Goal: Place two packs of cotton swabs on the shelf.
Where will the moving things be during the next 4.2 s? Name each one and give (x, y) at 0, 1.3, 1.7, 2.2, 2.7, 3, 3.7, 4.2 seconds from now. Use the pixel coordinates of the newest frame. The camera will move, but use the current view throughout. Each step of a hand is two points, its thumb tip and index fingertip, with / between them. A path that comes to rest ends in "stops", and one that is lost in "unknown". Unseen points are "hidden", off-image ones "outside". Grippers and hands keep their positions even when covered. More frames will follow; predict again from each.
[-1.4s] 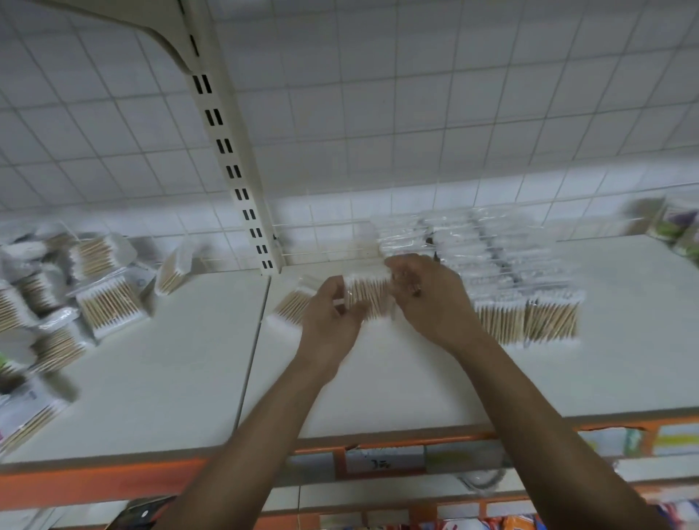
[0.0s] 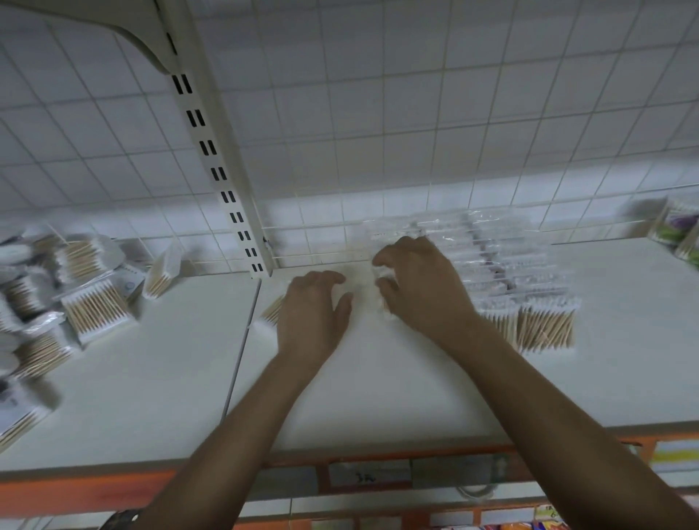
clear pack of cotton swabs: (273, 313) (382, 303) (405, 309) (412, 311) (414, 309) (415, 308) hidden hidden
clear pack of cotton swabs: (162, 274) (162, 274) (162, 274) (162, 274) (162, 274) (162, 274) (147, 280) (164, 291)
clear pack of cotton swabs: (98, 308) (98, 308) (98, 308) (98, 308) (98, 308) (98, 308) (92, 297) (111, 296)
left hand: (348, 293)/(340, 275) (369, 314)/(359, 307) (393, 318)/(380, 308) (399, 321)/(387, 313) (333, 305)/(325, 296) (231, 329)/(210, 304) (110, 295)/(63, 291) (134, 308)/(76, 282)
right hand: (382, 273)/(373, 254) (404, 271)/(390, 265) (430, 272)/(412, 268) (440, 275)/(417, 274) (345, 290)/(335, 274) (250, 320)/(244, 310) (147, 280)/(156, 260) (186, 281)/(170, 252)

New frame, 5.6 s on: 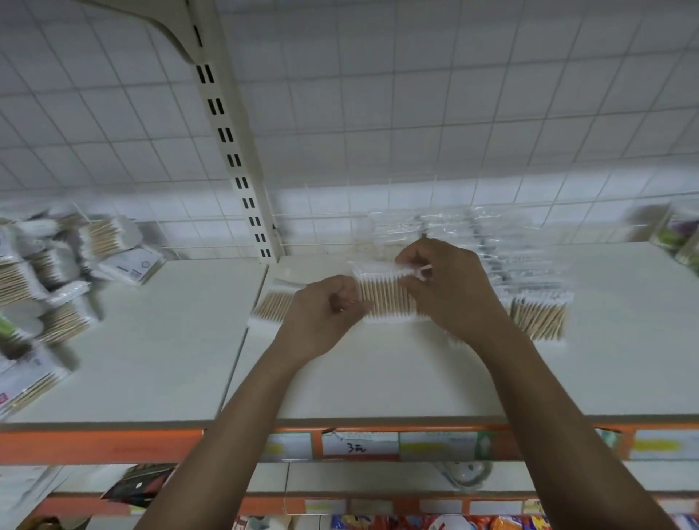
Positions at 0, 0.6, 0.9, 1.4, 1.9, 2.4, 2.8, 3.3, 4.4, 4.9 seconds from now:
clear pack of cotton swabs: (386, 295) (417, 313) (417, 313) (422, 312) (422, 312) hidden hidden hidden hidden hidden
clear pack of cotton swabs: (274, 306) (274, 306) (274, 306) (292, 299) (301, 281) (384, 308) (416, 330) (421, 326) stops
left hand: (369, 304)/(352, 309) (400, 320)/(387, 310) (402, 320)/(387, 313) (300, 298)/(273, 274) (326, 291)/(291, 262) (368, 308)/(366, 281) (406, 330)/(395, 299) (410, 326)/(395, 294) (304, 309)/(292, 293) (95, 355)/(61, 326)
right hand: (407, 276)/(397, 263) (440, 281)/(428, 275) (441, 280)/(427, 272) (338, 301)/(331, 290) (320, 284)/(325, 243) (398, 290)/(394, 271) (436, 308)/(422, 294) (454, 311)/(434, 283) (320, 319)/(311, 299) (114, 351)/(110, 327)

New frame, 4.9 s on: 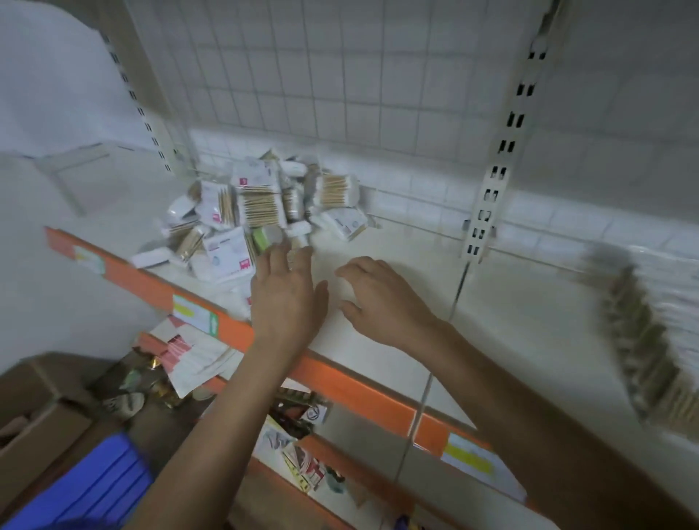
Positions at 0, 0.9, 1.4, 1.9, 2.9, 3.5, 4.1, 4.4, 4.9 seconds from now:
cotton swab pack with white and pink label: (228, 254) (258, 236) (367, 236) (452, 253) (586, 284) outside outside outside outside
heart-shaped cotton swab tub with green label: (265, 237) (283, 240) (410, 251) (494, 315) (671, 358) outside outside outside hidden
left hand: (319, 293)/(303, 259) (269, 258)/(235, 222) (376, 258)/(353, 208) (459, 273)/(444, 221) (614, 324)/(585, 251) outside outside outside unknown
right hand: (343, 297)/(340, 273) (274, 256)/(279, 219) (408, 275)/(426, 239) (497, 336)/(506, 293) (637, 390)/outside outside outside outside unknown

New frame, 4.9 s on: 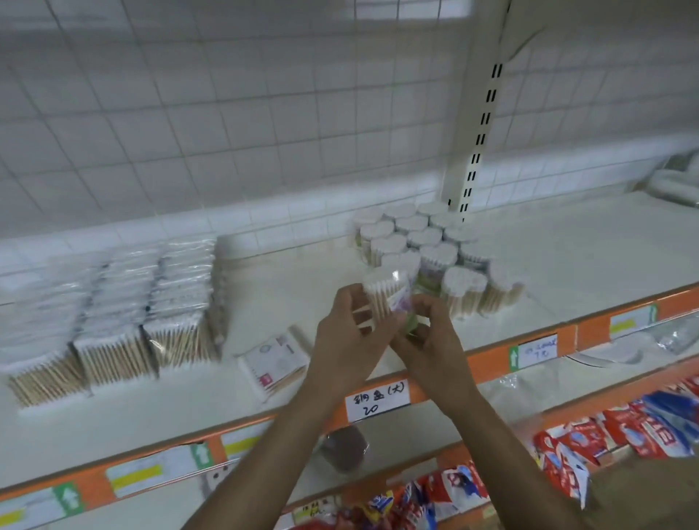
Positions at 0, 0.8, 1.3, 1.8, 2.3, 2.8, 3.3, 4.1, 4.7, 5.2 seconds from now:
cotton swab pack with white and pink label: (274, 364) (274, 364) (274, 364) (274, 364) (274, 364) (274, 364) (274, 364) (274, 364) (303, 349) (116, 334)
heart-shaped cotton swab tub with green label: (390, 299) (421, 307) (419, 305) (425, 297) (423, 296) (427, 295) (419, 295) (423, 297) stops
left hand: (401, 310)/(374, 288) (396, 323)/(390, 286) (419, 323)/(403, 299) (427, 307)/(407, 286) (416, 309)/(402, 290) (376, 325)/(369, 303) (400, 323)/(387, 286) (398, 319)/(390, 288) (299, 353)/(288, 328) (84, 317)/(92, 309)
right hand: (384, 323)/(402, 301) (407, 334)/(420, 298) (430, 319)/(438, 295) (433, 315)/(436, 283) (434, 318)/(439, 278) (405, 334)/(397, 313) (423, 306)/(421, 282) (424, 307)/(414, 291) (313, 354)/(301, 322) (151, 362)/(183, 301)

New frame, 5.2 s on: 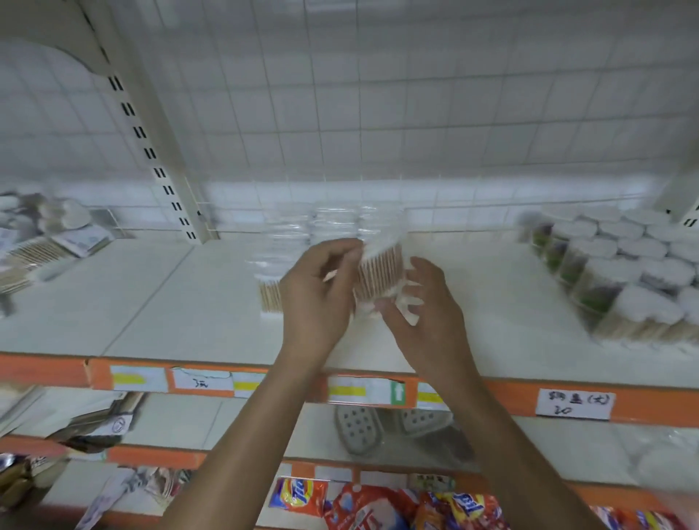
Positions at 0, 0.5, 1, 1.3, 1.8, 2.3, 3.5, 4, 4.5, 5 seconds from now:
cotton swab pack with white and pink label: (379, 270) (239, 223) (233, 208) (249, 225) (254, 225) hidden (243, 226) (243, 226) hidden hidden
cotton swab pack with white and pink label: (38, 255) (38, 255) (38, 255) (38, 255) (38, 255) (38, 255) (37, 257) (136, 224) (199, 226) (241, 233)
cotton swab pack with white and pink label: hidden outside outside outside outside outside (0, 278) (99, 283) (180, 287) (180, 287)
left hand: (353, 251)/(363, 246) (212, 241)/(207, 211) (226, 219)/(219, 210) (236, 234)/(239, 239) (241, 241)/(239, 250) (181, 227)/(184, 221) (31, 291)/(20, 274) (142, 267)/(129, 239) (204, 233)/(199, 227) (233, 241)/(225, 235)
right hand: (376, 301)/(405, 257) (257, 228)/(271, 195) (244, 192)/(227, 176) (260, 199)/(242, 193) (266, 203)/(263, 200) (180, 213)/(188, 212) (40, 261)/(53, 248) (131, 203)/(156, 202) (193, 196)/(204, 207) (255, 215)/(253, 205)

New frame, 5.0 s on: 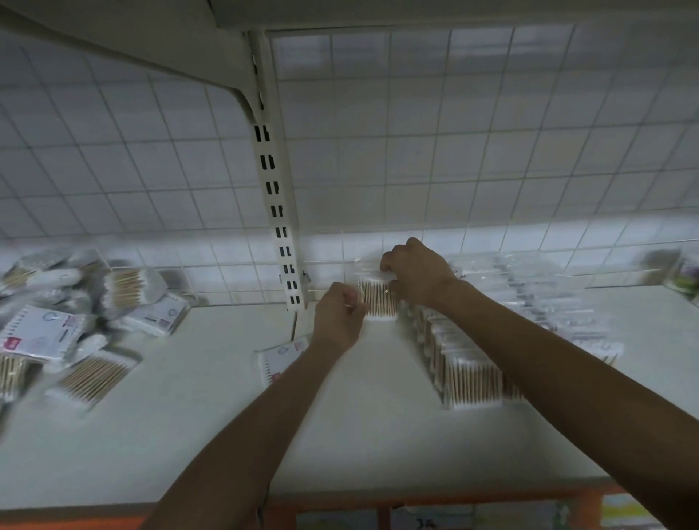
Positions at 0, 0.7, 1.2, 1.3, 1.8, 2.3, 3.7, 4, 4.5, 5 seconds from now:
cotton swab pack with white and pink label: (281, 362) (281, 362) (298, 367) (299, 374) (292, 333) (343, 304) hidden (382, 307) stops
cotton swab pack with white and pink label: (42, 333) (42, 333) (42, 333) (42, 333) (42, 333) (42, 333) (42, 333) (42, 333) (55, 340) (56, 343)
left hand: (363, 306)/(355, 300) (370, 305)/(352, 288) (320, 354)/(298, 342) (304, 353)/(292, 347) (302, 298)/(301, 326) (337, 315)/(324, 309) (327, 309)/(326, 312) (218, 333)/(216, 314) (75, 365)/(47, 350) (62, 367)/(40, 342)
right hand: (395, 276)/(383, 262) (395, 271)/(381, 255) (306, 367)/(300, 337) (293, 389)/(290, 349) (305, 321)/(300, 305) (347, 296)/(340, 253) (317, 293)/(319, 279) (216, 333)/(216, 313) (86, 398)/(112, 357) (63, 409)/(103, 355)

